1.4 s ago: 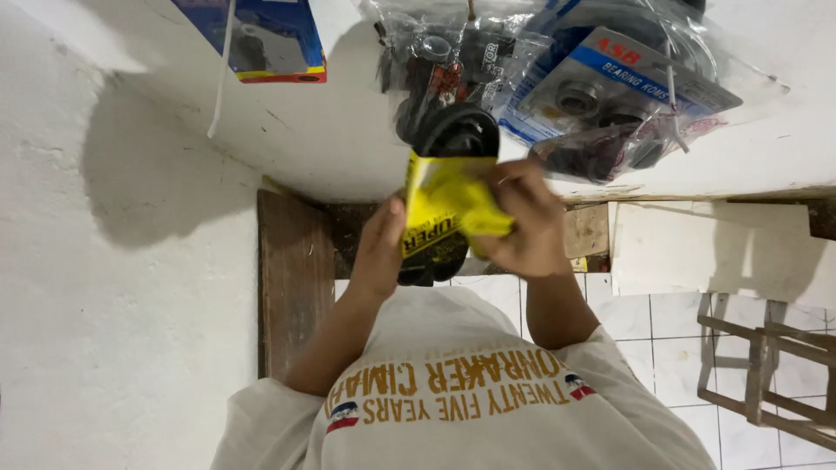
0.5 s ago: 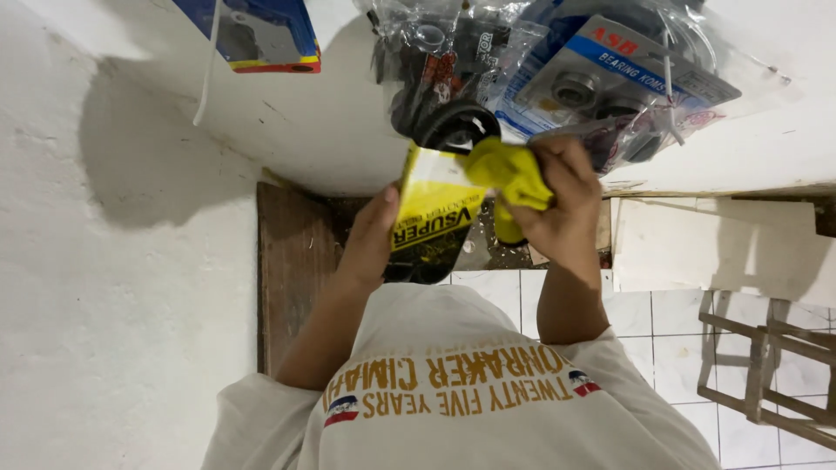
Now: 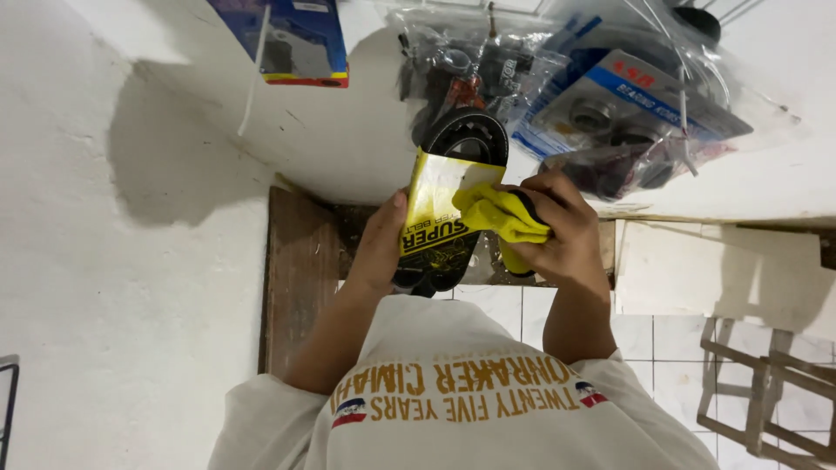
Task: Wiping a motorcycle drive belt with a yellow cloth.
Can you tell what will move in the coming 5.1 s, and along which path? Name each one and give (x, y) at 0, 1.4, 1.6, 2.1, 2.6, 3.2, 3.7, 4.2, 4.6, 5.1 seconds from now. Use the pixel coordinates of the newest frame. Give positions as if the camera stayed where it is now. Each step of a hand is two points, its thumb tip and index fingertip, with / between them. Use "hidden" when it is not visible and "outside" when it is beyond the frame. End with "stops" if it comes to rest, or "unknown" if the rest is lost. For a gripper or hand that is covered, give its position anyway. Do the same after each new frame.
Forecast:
black drive belt in yellow sleeve: (448, 202) (375, 196) (356, 198) (345, 192) (351, 194) (337, 189) (340, 189) (348, 189) (350, 190) (354, 194)
yellow cloth: (503, 218) (413, 229) (395, 225) (373, 223) (343, 225) (287, 282) (295, 273) (316, 243) (329, 239) (329, 228)
left hand: (399, 194)/(427, 186) (327, 199)/(363, 179) (309, 201)/(342, 180) (295, 193)/(336, 184) (299, 200)/(343, 193) (283, 183)/(339, 193) (284, 186)/(338, 193) (295, 187)/(341, 200) (294, 188)/(343, 194) (300, 191)/(346, 197)
right hand: (495, 229)/(507, 189) (401, 242)/(420, 200) (388, 232)/(407, 202) (372, 241)/(386, 205) (335, 254)/(359, 209) (306, 291)/(276, 263) (314, 283)/(289, 247) (328, 261)/(319, 214) (337, 259)/(338, 211) (337, 245)/(335, 201)

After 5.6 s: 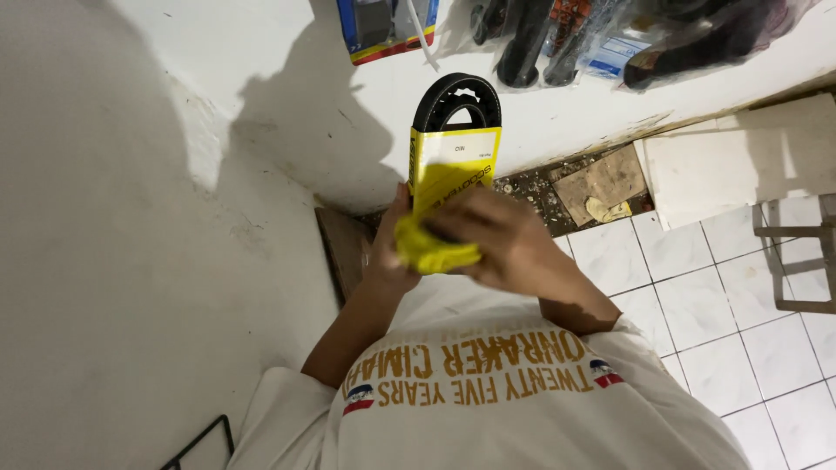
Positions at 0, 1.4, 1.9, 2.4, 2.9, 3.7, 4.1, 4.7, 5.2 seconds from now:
black drive belt in yellow sleeve: (453, 172) (441, 165) (433, 160) (432, 161) (436, 160) (423, 156) (426, 157) (430, 157) (435, 159)
yellow cloth: (432, 247) (461, 263) (468, 240) (461, 229) (449, 255) (465, 255) (466, 264) (489, 221) (442, 265)
left hand: (396, 192)/(445, 188) (388, 182)/(441, 171) (381, 182)/(427, 166) (381, 182)/(429, 168) (386, 185)/(431, 173) (372, 178)/(417, 156) (373, 181)/(421, 162) (378, 181)/(421, 163) (385, 188)/(434, 189)
right hand: (446, 261)/(431, 218) (475, 271)/(451, 240) (486, 253)/(464, 216) (466, 246)/(457, 203) (457, 264)/(445, 229) (476, 269)/(461, 234) (480, 274)/(461, 239) (495, 237)/(492, 191) (450, 275)/(439, 243)

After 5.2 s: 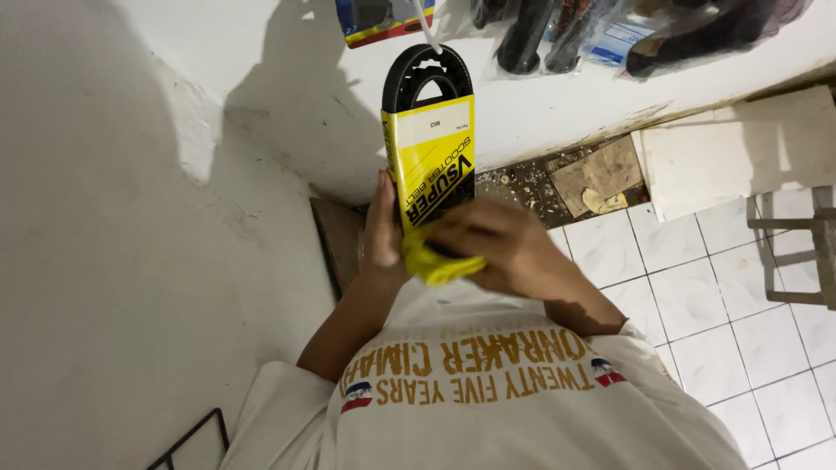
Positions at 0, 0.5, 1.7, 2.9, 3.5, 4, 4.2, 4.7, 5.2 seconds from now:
black drive belt in yellow sleeve: (431, 149) (432, 148) (436, 151) (416, 144) (419, 146) (434, 149) (442, 153) (443, 155) (447, 161)
yellow cloth: (438, 257) (451, 264) (462, 261) (494, 228) (458, 258) (465, 238) (439, 261) (448, 259) (459, 200)
left hand: (380, 178)/(430, 179) (380, 173)/(431, 161) (385, 174)/(436, 158) (363, 169)/(409, 147) (366, 172)/(414, 149) (383, 175)/(430, 160) (387, 181)/(437, 192) (389, 181)/(437, 164) (398, 186)/(438, 174)
right hand: (445, 267)/(435, 235) (466, 275)/(445, 243) (471, 270)/(455, 240) (498, 236)/(494, 200) (462, 270)/(448, 240) (484, 247)/(459, 212) (446, 272)/(432, 241) (461, 263)/(438, 233) (464, 209)/(462, 169)

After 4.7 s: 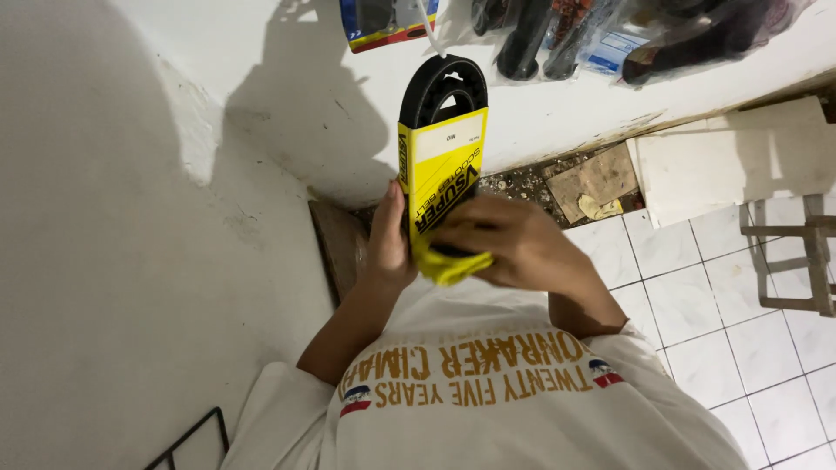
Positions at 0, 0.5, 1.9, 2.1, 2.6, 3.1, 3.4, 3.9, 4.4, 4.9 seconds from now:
black drive belt in yellow sleeve: (443, 159) (447, 165) (443, 171) (448, 172) (447, 177) (457, 183) (459, 182) (455, 176) stops
yellow cloth: (448, 261) (459, 204) (458, 181) (445, 182) (485, 145) (477, 167) (492, 146) (466, 189) (483, 390) (480, 399)
left hand: (390, 185)/(437, 168) (398, 189)/(438, 178) (396, 195)/(433, 181) (402, 200)/(435, 182) (401, 194)/(442, 178) (407, 195)/(459, 188) (407, 193)/(455, 183) (400, 191)/(451, 184) (399, 186)/(447, 177) (398, 192)/(441, 181)
right hand: (460, 266)/(438, 236) (463, 212)/(462, 173) (461, 201)/(461, 152) (448, 201)/(459, 147) (489, 169)/(505, 116) (478, 189)/(490, 136) (498, 173)/(513, 119) (474, 213)/(475, 159) (504, 433)/(556, 451) (500, 433)/(553, 426)

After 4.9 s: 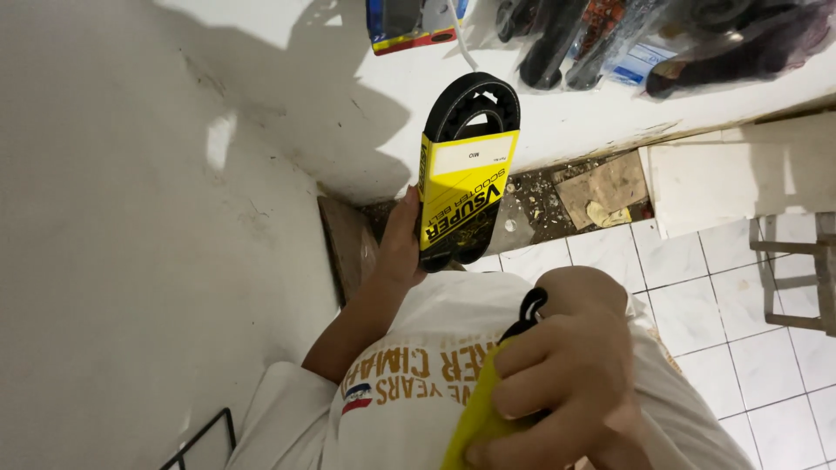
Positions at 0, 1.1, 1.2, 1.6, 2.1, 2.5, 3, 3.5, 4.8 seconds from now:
black drive belt in yellow sleeve: (466, 174) (469, 183) (469, 184) (470, 187) (465, 181) (473, 185) (474, 185) (484, 190) (476, 175)
yellow cloth: (489, 405) (482, 158) (507, 149) (522, 145) (533, 146) (548, 134) (562, 138) (575, 133) (449, 215)
left hand: (409, 190)/(453, 180) (422, 197)/(457, 186) (419, 196)/(457, 186) (421, 202)/(460, 188) (415, 195)/(451, 179) (420, 199)/(472, 188) (420, 199)/(468, 188) (430, 201)/(475, 199) (420, 192)/(453, 186)
right hand: (508, 441)/(562, 436) (475, 183)/(496, 137) (504, 174)/(529, 127) (518, 176)/(541, 121) (526, 169)/(556, 118) (534, 156)/(564, 109) (551, 158)/(579, 118) (558, 155)/(590, 113) (463, 227)/(473, 182)

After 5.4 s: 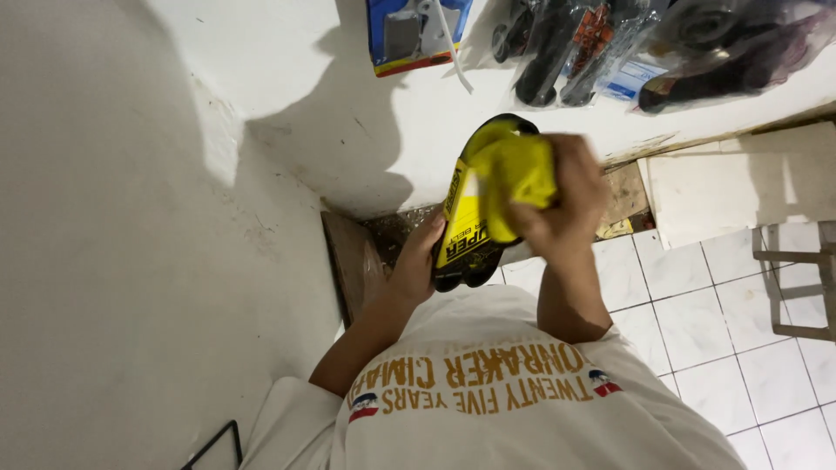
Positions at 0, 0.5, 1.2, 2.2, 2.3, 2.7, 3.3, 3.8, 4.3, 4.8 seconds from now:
black drive belt in yellow sleeve: (479, 204) (478, 205) (464, 190) (464, 189) (473, 196) (464, 188) (481, 200) (484, 204) (480, 202) (471, 203)
yellow cloth: (515, 175) (525, 169) (497, 214) (484, 222) (468, 225) (495, 218) (479, 222) (502, 213) (530, 178) (530, 183)
left hand: (440, 217)/(468, 200) (436, 216)/(468, 202) (417, 203)/(452, 185) (418, 204)/(455, 185) (432, 214)/(459, 194) (417, 205)/(453, 183) (434, 216)/(463, 195) (438, 214)/(471, 199) (436, 213)/(472, 199) (428, 213)/(463, 196)
right hand: (499, 198)/(527, 152) (517, 198)/(539, 151) (500, 225)/(511, 181) (491, 229)/(500, 184) (472, 240)/(479, 191) (500, 227)/(514, 179) (481, 233)/(496, 187) (498, 229)/(510, 184) (514, 200)/(537, 160) (528, 207)/(547, 160)

